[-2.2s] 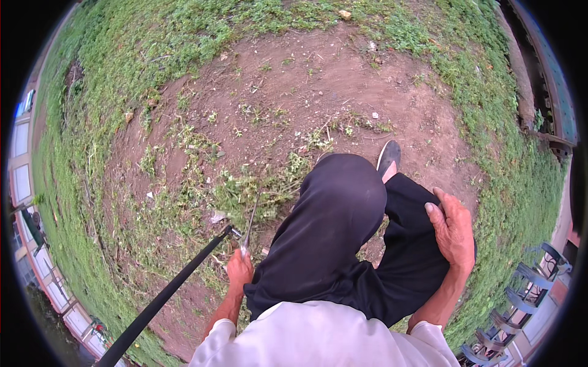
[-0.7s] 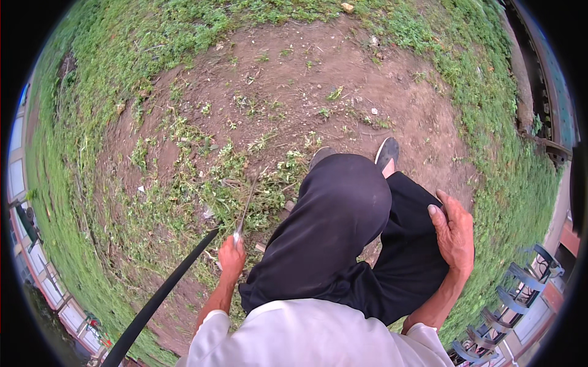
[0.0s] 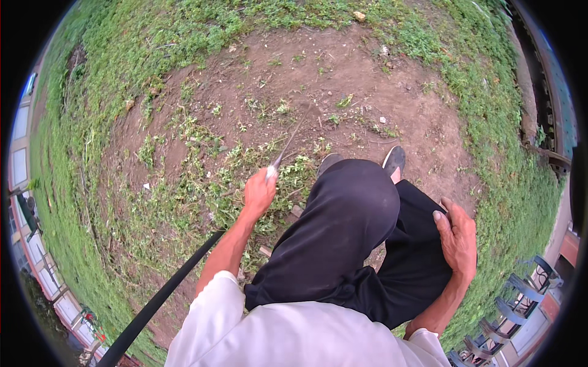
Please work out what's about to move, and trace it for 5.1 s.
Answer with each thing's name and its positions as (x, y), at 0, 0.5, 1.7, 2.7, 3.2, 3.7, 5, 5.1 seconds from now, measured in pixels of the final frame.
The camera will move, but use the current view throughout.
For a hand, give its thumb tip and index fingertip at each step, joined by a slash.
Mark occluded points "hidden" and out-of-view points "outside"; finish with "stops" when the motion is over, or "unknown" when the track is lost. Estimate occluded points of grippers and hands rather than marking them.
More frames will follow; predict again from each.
small hand hoe with cloth-wrapped handle: (280, 156) (234, 207) (243, 235) (248, 246) (235, 228) (260, 68) (410, 150) (378, 136)
left hand: (272, 176)/(266, 178) (239, 223)/(236, 228) (242, 257)/(239, 261) (244, 264)/(237, 263) (234, 246)/(237, 249) (284, 122)/(281, 117) (409, 203)/(400, 191) (397, 209)/(385, 197)
right hand: (439, 213)/(445, 200) (439, 215)/(445, 201) (439, 214)/(446, 200) (436, 208)/(443, 197) (435, 211)/(442, 199) (439, 215)/(444, 176) (397, 180)/(393, 180) (377, 177)/(377, 177)

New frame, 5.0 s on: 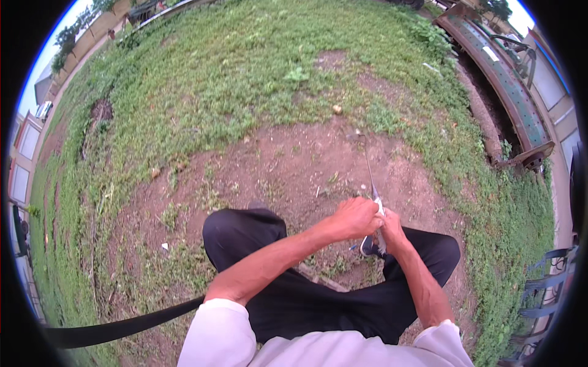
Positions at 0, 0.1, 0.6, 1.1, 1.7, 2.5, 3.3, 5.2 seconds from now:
small hand hoe with cloth-wrapped handle: (374, 188) (354, 189) (285, 165) (301, 216) (305, 177) (320, 222) (327, 239) (325, 243)
left hand: (380, 217)/(373, 214) (373, 224)/(364, 220) (335, 234)/(336, 230) (329, 234)/(328, 229) (333, 230)/(332, 227) (339, 235)/(337, 229) (346, 244)/(348, 233) (342, 242)/(342, 237)
right hand: (372, 212)/(370, 215) (359, 216)/(359, 218) (293, 178)/(295, 169) (315, 222)/(314, 209) (313, 190)/(314, 181) (330, 219)/(334, 212) (327, 227)/(331, 213) (329, 236)/(336, 234)

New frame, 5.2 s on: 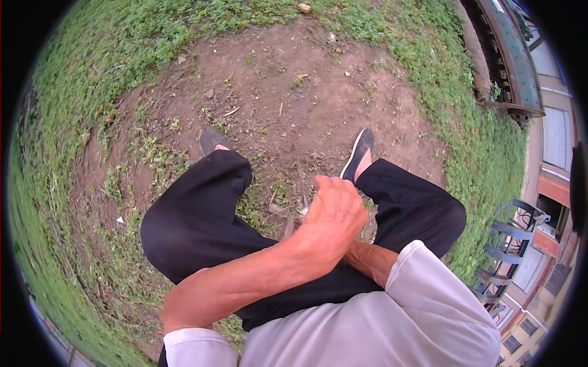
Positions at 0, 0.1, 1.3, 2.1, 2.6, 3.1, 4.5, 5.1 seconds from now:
small hand hoe with cloth-wrapped handle: (304, 197) (308, 181) (315, 134) (301, 182) (280, 107) (298, 167) (282, 115) (303, 175)
left hand: (335, 212)/(335, 205) (333, 210)/(333, 204) (332, 218)/(333, 207) (339, 225)/(340, 208) (333, 206)/(330, 194) (337, 217)/(334, 202) (331, 201)/(329, 191) (330, 201)/(327, 189)
right hand: (309, 188)/(318, 182) (308, 184)/(315, 181) (309, 148)/(316, 151) (298, 184)/(306, 179) (290, 126)/(297, 123) (315, 183)/(317, 170) (288, 134)/(296, 130) (302, 164)/(306, 157)

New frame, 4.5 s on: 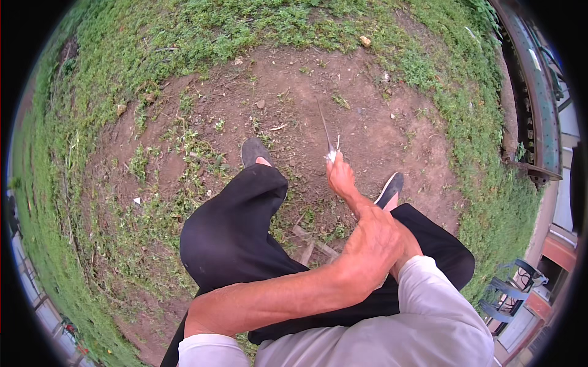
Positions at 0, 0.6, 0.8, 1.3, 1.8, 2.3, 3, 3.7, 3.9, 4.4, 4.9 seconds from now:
small hand hoe with cloth-wrapped handle: (329, 143) (335, 205) (336, 215) (386, 157) (336, 191) (394, 178) (391, 159) (332, 125) (348, 103) (320, 102) (333, 127)
left hand: (371, 241)/(372, 231) (370, 240)/(371, 229) (369, 245)/(373, 235) (367, 237)/(370, 230) (366, 240)/(371, 230) (360, 241)/(364, 233) (366, 238)/(370, 230) (369, 244)/(371, 236) (372, 249)/(371, 241) (380, 262)/(379, 248) (378, 255)/(374, 245)
right hand: (331, 163)/(338, 161) (337, 195)/(342, 189) (339, 201)/(343, 194) (375, 171)/(380, 176) (354, 210)/(359, 208) (375, 186)/(376, 192) (380, 171)/(383, 175) (331, 142)/(336, 141) (346, 116)/(350, 119) (319, 121)/(325, 119) (329, 143)/(336, 135)

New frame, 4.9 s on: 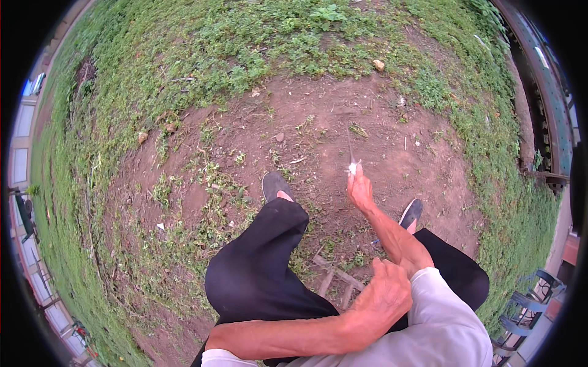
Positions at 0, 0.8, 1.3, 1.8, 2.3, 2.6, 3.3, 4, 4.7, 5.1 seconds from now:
small hand hoe with cloth-wrapped handle: (352, 157) (277, 127) (259, 135) (257, 145) (334, 187) (381, 231) (342, 193) (341, 164) (362, 192) (358, 205)
left hand: (389, 292)/(386, 282) (387, 299)/(381, 284) (394, 300)/(388, 282) (390, 302)/(390, 284) (377, 286)/(374, 278) (380, 284)/(379, 276) (377, 278)/(376, 272) (381, 279)/(380, 274) (374, 276)/(374, 265) (379, 274)/(379, 269)
right hand: (349, 174)/(356, 165) (276, 148)/(284, 143) (266, 155)/(274, 151) (269, 161)/(275, 156) (348, 208)/(349, 192) (385, 247)/(389, 241) (349, 214)/(357, 211) (341, 185)/(350, 187) (362, 211)/(370, 212) (358, 216)/(364, 219)

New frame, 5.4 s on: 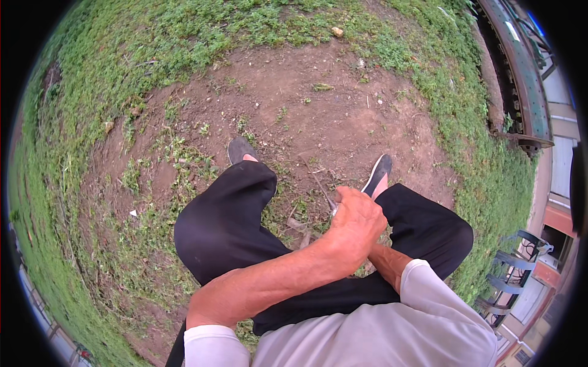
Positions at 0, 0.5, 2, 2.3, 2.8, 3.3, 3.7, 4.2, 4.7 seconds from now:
small hand hoe with cloth-wrapped handle: (329, 201) (306, 156) hidden (342, 197) (494, 228) (388, 260) (399, 252) (391, 237) (342, 298)
left hand: (355, 227)/(356, 221) (351, 222)/(351, 215) (363, 219)/(365, 210) (352, 182)/(344, 174) (321, 182)/(314, 169) (310, 188)/(305, 165) (396, 205)/(401, 183) (417, 192)/(414, 181) (419, 190)/(418, 180)
right hand: (327, 209)/(334, 204) (312, 177)/(321, 180) (334, 234)/(339, 228) (339, 212)/(338, 221) (480, 241)/(472, 235) (381, 262)/(374, 265) (389, 255)/(383, 257) (382, 245)/(378, 248) (329, 306)/(330, 310)

